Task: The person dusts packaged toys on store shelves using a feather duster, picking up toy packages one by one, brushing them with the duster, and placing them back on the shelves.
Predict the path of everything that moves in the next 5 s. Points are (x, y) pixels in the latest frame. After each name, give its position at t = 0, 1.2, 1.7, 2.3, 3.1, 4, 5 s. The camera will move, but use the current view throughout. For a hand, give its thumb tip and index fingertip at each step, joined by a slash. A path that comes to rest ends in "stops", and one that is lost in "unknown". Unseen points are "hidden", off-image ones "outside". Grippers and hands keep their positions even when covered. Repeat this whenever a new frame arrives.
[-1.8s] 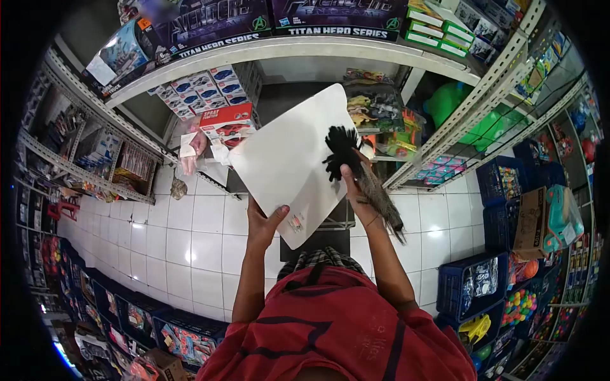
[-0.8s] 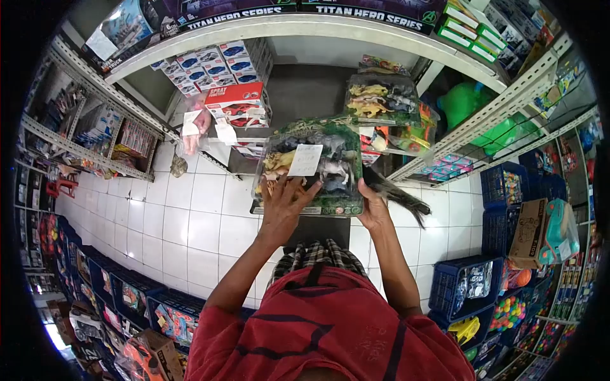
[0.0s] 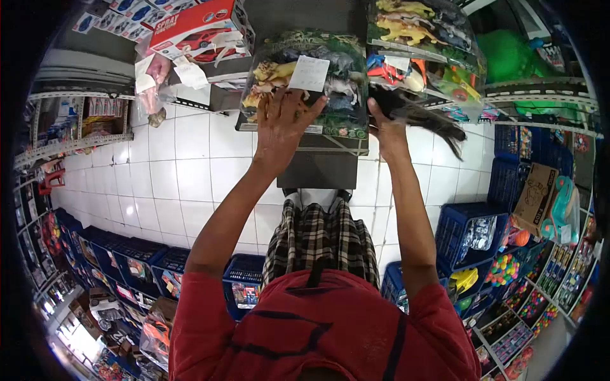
black and grey feather duster: (408, 113) (330, 61) (336, 60) (461, 74) (435, 65) (354, 61) (411, 61)
toy animal blister pack: (305, 84) (297, 41) (311, 31) (319, 25) (319, 25) hidden hidden
toy animal blister pack: (419, 26) (419, 26) (419, 26) (419, 26) (378, 18) (308, 25) (312, 24)
left hand: (295, 120)/(323, 101) (304, 56)/(318, 43) (311, 50)/(321, 35) (383, 30)/(367, 33) (324, 33)/(316, 21) (256, 55)/(254, 49) (342, 57)/(340, 62)
right hand: (373, 99)/(370, 105) (344, 60)/(330, 45) (351, 61)/(338, 39) (438, 56)/(456, 52) (426, 52)/(426, 65) (331, 57)/(343, 65) (394, 47)/(393, 55)

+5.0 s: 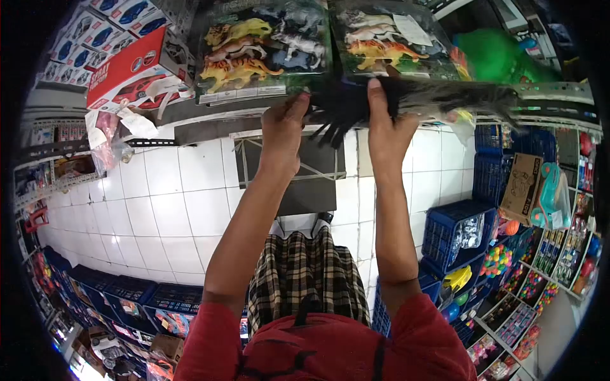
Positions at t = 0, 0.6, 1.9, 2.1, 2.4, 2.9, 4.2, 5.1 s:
black and grey feather duster: (400, 99) (426, 93) (285, 105) (287, 104) (342, 132) (403, 115) (452, 126) (456, 168)
toy animal blister pack: (393, 40) (398, 44) (249, 47) (249, 47) (262, 39) stops
clear bag of colorful toy dinosaurs: (363, 106) (363, 106) (363, 106) (363, 106) (363, 106) (363, 106) (431, 88) (431, 137)
left hand: (307, 95)/(305, 99) (350, 66)/(352, 70) (191, 98)/(194, 90) (184, 101)/(187, 97) (244, 140)/(244, 134) (362, 117)/(370, 92) (425, 113)/(428, 111) (380, 96)/(387, 103)
right hand: (376, 81)/(375, 90) (423, 82)/(420, 75) (270, 106)/(267, 90) (271, 105)/(265, 94) (320, 134)/(314, 123) (395, 109)/(395, 112) (439, 101)/(436, 102) (449, 146)/(449, 141)

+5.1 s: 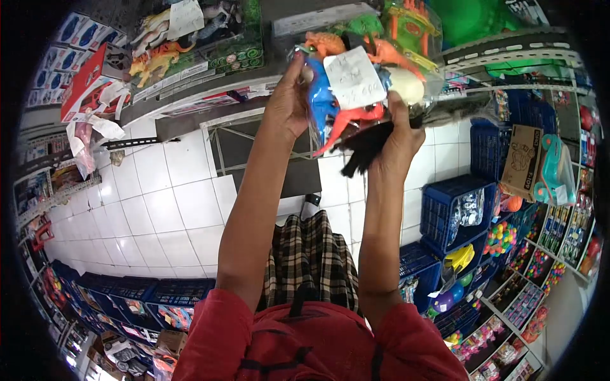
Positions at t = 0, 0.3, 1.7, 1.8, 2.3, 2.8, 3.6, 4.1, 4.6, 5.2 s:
black and grey feather duster: (412, 122) (436, 206) hidden hidden hidden hidden hidden hidden hidden hidden
clear bag of colorful toy dinosaurs: (355, 81) (370, 140) (361, 353) (354, 355) (333, 315) (353, 326) (352, 328) (346, 304) (341, 330) (319, 287)
left hand: (299, 52)/(318, 60) (307, 67)/(323, 76) outside outside/(330, 380) (276, 366)/(285, 328) outside/(300, 357) outside/(301, 359) (273, 365)/(287, 328) outside/(275, 376) (200, 355)/(209, 291)
right hand: (394, 94)/(400, 91) (409, 200)/(414, 177) unknown

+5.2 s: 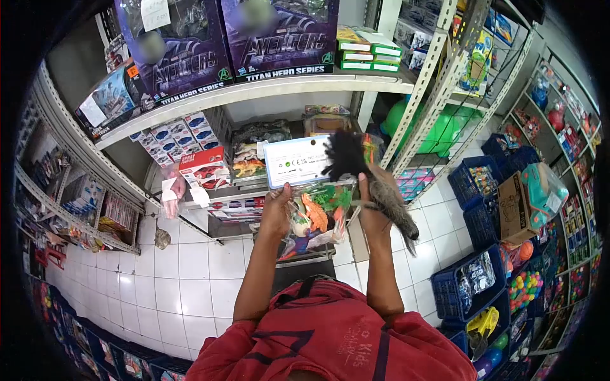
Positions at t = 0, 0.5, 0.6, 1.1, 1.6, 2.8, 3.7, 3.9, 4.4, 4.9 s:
black and grey feather duster: (370, 185) (345, 189) (330, 195) (367, 186) (355, 199) (368, 176) (349, 198) (347, 192) (372, 189) (399, 192)
clear bag of colorful toy dinosaurs: (311, 198) (313, 199) (313, 203) (310, 192) (311, 184) (328, 196) (322, 212) (322, 212) (317, 204) (317, 199)
left hand: (287, 185)/(292, 180) (296, 186)/(299, 183) (298, 188)/(301, 186) (278, 175)/(287, 175) (278, 175)/(288, 174) (321, 210)/(297, 168) (321, 212)/(306, 186) (321, 213)/(310, 183) (313, 211)/(292, 164) (314, 209)/(295, 166)
right hand: (360, 177)/(366, 169) (336, 184)/(340, 170) (327, 189)/(329, 177) (354, 182)/(359, 174) (350, 190)/(357, 187) (369, 173)/(375, 167) (338, 193)/(341, 184) (338, 190)/(342, 180) (357, 187)/(363, 182) (388, 186)/(395, 187)

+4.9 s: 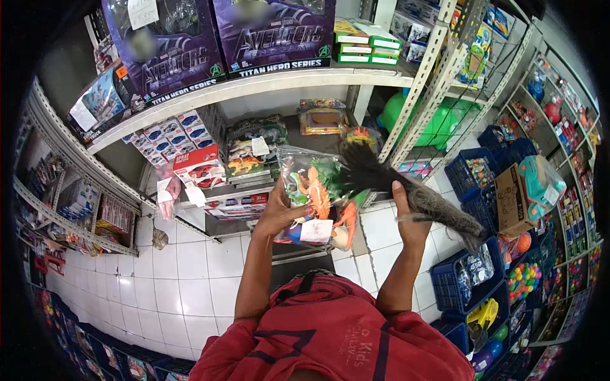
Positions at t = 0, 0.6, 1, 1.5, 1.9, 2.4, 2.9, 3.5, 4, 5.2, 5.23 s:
black and grey feather duster: (402, 190) (396, 202) (390, 190) (388, 191) (380, 189) (374, 186) (356, 198) (355, 195) (369, 187) (358, 186) (360, 186)
left hand: (314, 210)/(293, 164) (296, 192)/(286, 172) (293, 185)/(298, 180) (294, 179)/(307, 179) (305, 193)/(304, 182) (313, 201)/(305, 179) (317, 214)/(306, 186) (315, 212)/(301, 188) (316, 208)/(302, 176) stops
right hand: (392, 185)/(398, 185) (390, 194)/(395, 193) (379, 190)/(384, 187) (374, 188)/(379, 186) (370, 187)/(373, 185) (363, 184)/(367, 183) (344, 196)/(347, 183) (342, 196)/(345, 184) (354, 189)/(360, 181) (343, 185)/(350, 172) (344, 185)/(351, 172)

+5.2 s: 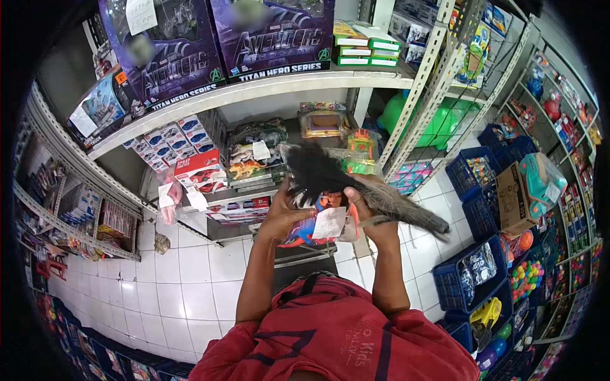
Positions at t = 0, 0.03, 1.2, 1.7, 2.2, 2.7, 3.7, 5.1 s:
black and grey feather duster: (360, 190) (362, 190) (355, 205) (357, 209) (370, 202) (379, 197) (334, 198) (369, 214)
clear bag of colorful toy dinosaurs: (320, 202) (320, 202) (309, 180) (306, 179) (304, 180) (301, 180) (289, 157) (298, 168)
left hand: (315, 212)/(299, 179) (314, 210)/(300, 180) (286, 188)/(297, 185) (287, 190)/(293, 184) (286, 198)/(288, 183) (257, 189)/(290, 178) (262, 190)/(278, 178) (269, 208)/(285, 190)
right hand: (345, 189)/(352, 176) (346, 189)/(353, 176) (336, 210)/(342, 198) (338, 212)/(343, 199) (349, 204)/(356, 196) (367, 193)/(374, 183) (328, 197)/(332, 190) (355, 207)/(359, 201)

